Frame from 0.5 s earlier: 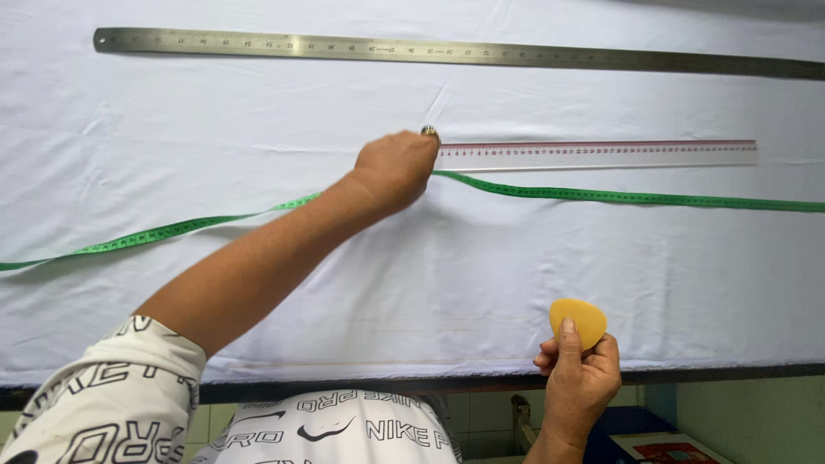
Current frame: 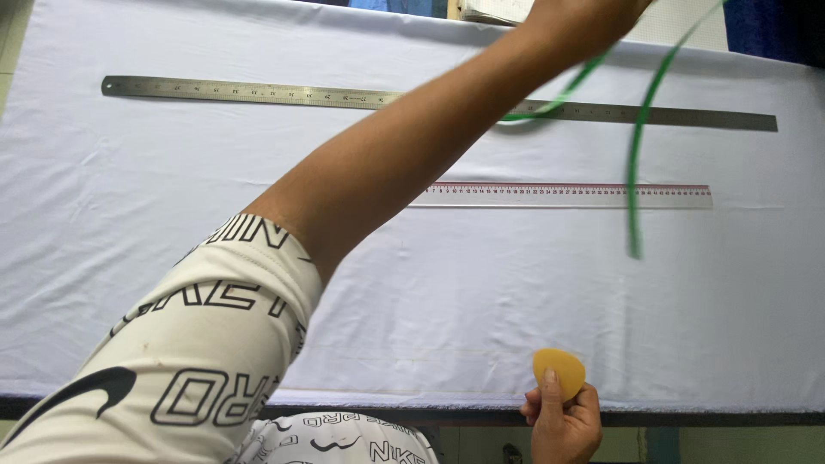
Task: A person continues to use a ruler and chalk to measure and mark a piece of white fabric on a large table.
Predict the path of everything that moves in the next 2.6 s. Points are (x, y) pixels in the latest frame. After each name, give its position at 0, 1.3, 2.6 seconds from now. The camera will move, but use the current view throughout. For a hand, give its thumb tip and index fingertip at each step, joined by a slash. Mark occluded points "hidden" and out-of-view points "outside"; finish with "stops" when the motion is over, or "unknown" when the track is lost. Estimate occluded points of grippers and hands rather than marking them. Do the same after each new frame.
clear plastic ruler with red edge: (557, 196) (396, 310) (382, 319)
yellow tailor's chalk: (558, 374) (420, 463) (443, 443)
right hand: (556, 377)/(552, 390) outside/(420, 463) (434, 445)/(432, 452)

